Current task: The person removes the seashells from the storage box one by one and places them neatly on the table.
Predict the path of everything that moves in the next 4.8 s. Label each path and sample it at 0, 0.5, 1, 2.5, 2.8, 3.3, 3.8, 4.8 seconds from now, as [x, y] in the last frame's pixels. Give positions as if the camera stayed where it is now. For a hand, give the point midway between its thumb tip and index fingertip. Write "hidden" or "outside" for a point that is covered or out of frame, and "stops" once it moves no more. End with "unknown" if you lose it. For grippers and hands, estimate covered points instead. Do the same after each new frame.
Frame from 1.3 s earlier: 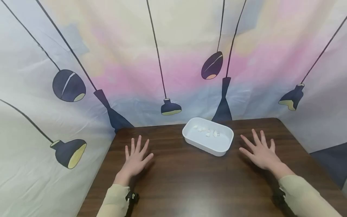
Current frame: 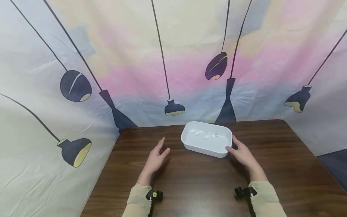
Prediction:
white rectangular storage box: [207, 139] [203, 142] [203, 142] [199, 141] stops
small white seashell: [213, 136] [213, 136] [213, 136] [213, 136] [213, 136] [213, 136] [196, 136] [193, 138]
left hand: [162, 143] [173, 143] [175, 143] [173, 144] stops
right hand: [226, 142] [223, 141] [223, 140] [219, 138] [212, 132] [201, 136] [199, 140] [196, 141]

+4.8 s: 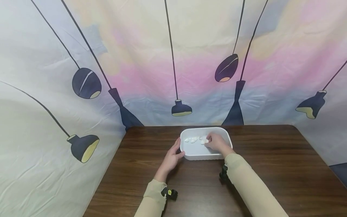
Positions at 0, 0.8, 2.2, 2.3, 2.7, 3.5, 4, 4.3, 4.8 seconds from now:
small white seashell: [207, 141] [201, 146] [191, 168] [191, 169] [189, 169] stops
right hand: [203, 143] [196, 147] [186, 172] [186, 172] [185, 172] stops

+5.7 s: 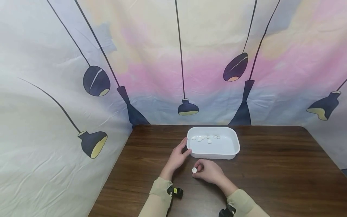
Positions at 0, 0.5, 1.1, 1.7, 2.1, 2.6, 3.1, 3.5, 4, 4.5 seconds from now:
right hand: [190, 173] [190, 172] [190, 173] [190, 173] [193, 169] [204, 150] [205, 144] [208, 143] stops

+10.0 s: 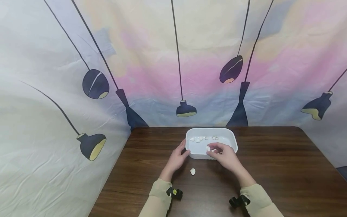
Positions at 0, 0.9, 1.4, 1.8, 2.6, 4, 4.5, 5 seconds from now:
small white seashell: [208, 148] [204, 159] [202, 167] [201, 170] [200, 171] stops
right hand: [204, 150] [199, 161] [197, 171] [197, 173] [196, 175] stops

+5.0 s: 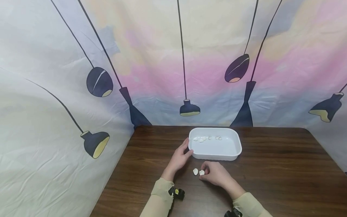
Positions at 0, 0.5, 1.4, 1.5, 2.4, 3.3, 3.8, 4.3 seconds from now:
right hand: [197, 176] [197, 176] [197, 176] [197, 175] [202, 167] [199, 146] stops

